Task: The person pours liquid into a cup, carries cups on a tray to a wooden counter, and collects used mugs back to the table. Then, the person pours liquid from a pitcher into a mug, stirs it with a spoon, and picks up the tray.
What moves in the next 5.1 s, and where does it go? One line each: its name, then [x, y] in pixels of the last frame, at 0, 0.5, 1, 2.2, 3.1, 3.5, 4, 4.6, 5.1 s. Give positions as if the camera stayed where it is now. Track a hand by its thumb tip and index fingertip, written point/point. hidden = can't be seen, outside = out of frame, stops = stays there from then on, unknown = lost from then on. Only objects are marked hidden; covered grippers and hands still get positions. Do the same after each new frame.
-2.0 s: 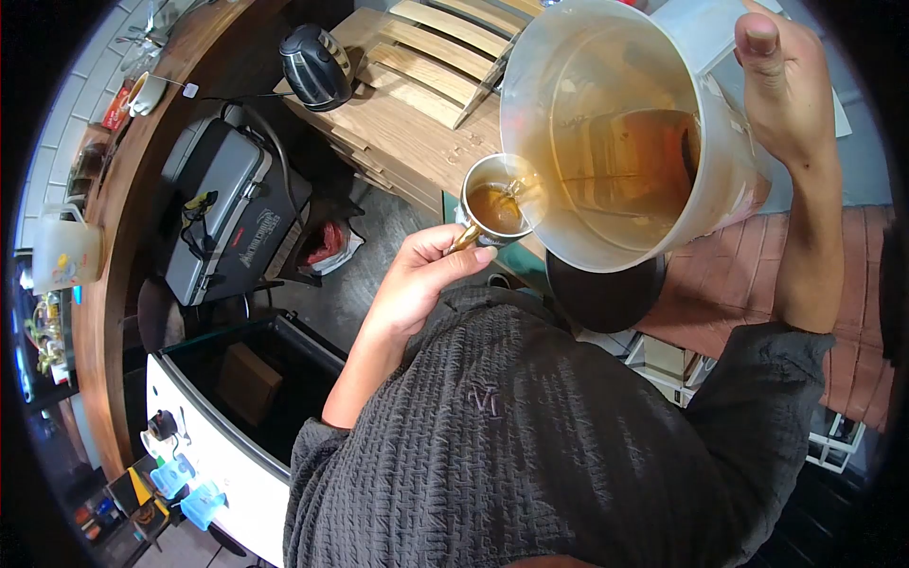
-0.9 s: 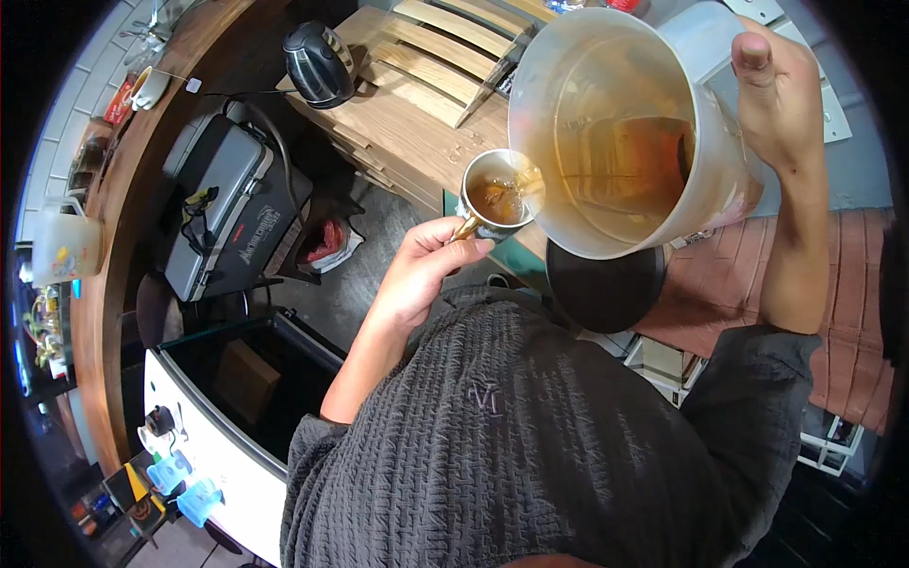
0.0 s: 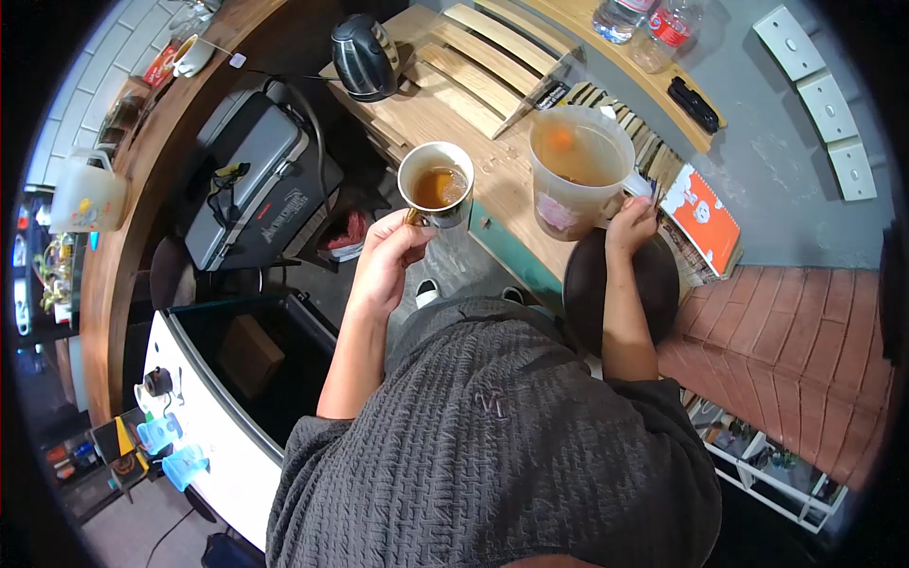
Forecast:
white mug with gold handle: [436, 183] [434, 185] [402, 216] [215, 454] [233, 484] [238, 494] stops
metal spoon: [180, 381] [180, 381] [180, 381] [180, 381] [161, 406] [218, 498] hidden hidden hidden
left hand: [427, 230]/[427, 234] [425, 238]/[423, 240] [399, 272]/[396, 278] [222, 474]/[233, 458] [241, 494]/[250, 486] [248, 502]/[256, 495] stops
right hand: [644, 196]/[627, 206] [634, 214]/[620, 212] [511, 221]/[517, 198] [190, 416]/[187, 414] [139, 392]/[145, 395] [204, 493]/[204, 494] [225, 499]/[224, 500] stops

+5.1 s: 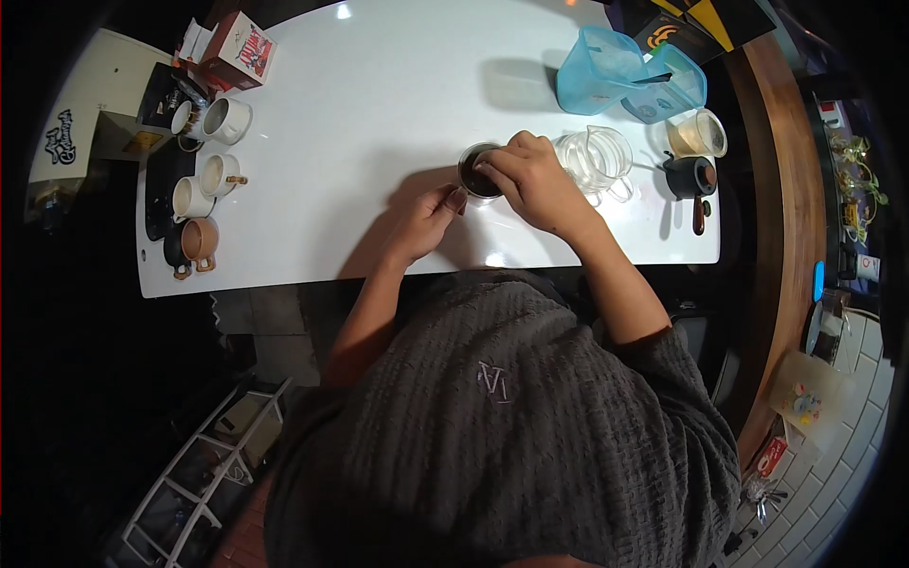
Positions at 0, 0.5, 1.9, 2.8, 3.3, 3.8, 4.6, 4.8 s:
white mug with gold handle: [480, 173] [481, 174] [481, 176] [493, 174] [504, 176] [500, 176] [445, 154] [402, 134]
metal spoon: hidden hidden hidden [615, 198] [656, 209] [646, 197] stops
left hand: [461, 191]/[462, 210] [463, 192]/[460, 213] [464, 192]/[465, 212] [462, 191]/[463, 213] [461, 191]/[461, 214] [457, 191]/[463, 204] [421, 174]/[423, 193] [387, 158]/[391, 178]
right hand: [492, 173]/[489, 165] [492, 170]/[491, 164] [495, 178]/[492, 168] [633, 255]/[642, 250] [664, 241]/[663, 239] [649, 231]/[652, 229] [627, 235]/[632, 234] [516, 210]/[522, 200]

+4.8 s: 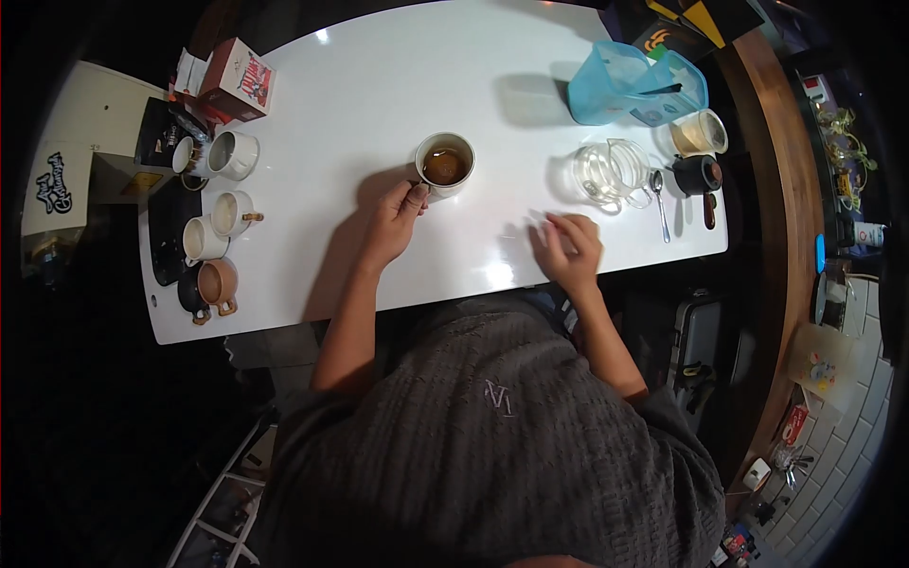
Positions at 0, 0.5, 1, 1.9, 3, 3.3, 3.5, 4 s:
white mug with gold handle: [445, 163] [401, 129] [392, 104] [380, 109] stops
round dark serving tray: hidden hidden hidden [414, 531] [414, 531] [416, 532] [410, 537] [362, 547]
left hand: [422, 186]/[425, 205] [373, 148]/[379, 169] [366, 124]/[375, 142] [390, 409]/[390, 400] outside outside outside outside
right hand: [550, 227]/[555, 217] [409, 161]/[416, 115] [399, 138]/[410, 95] [427, 286]/[408, 281] [404, 534]/[380, 524] [395, 522]/[386, 507] [378, 531]/[374, 519] [334, 527]/[332, 521]

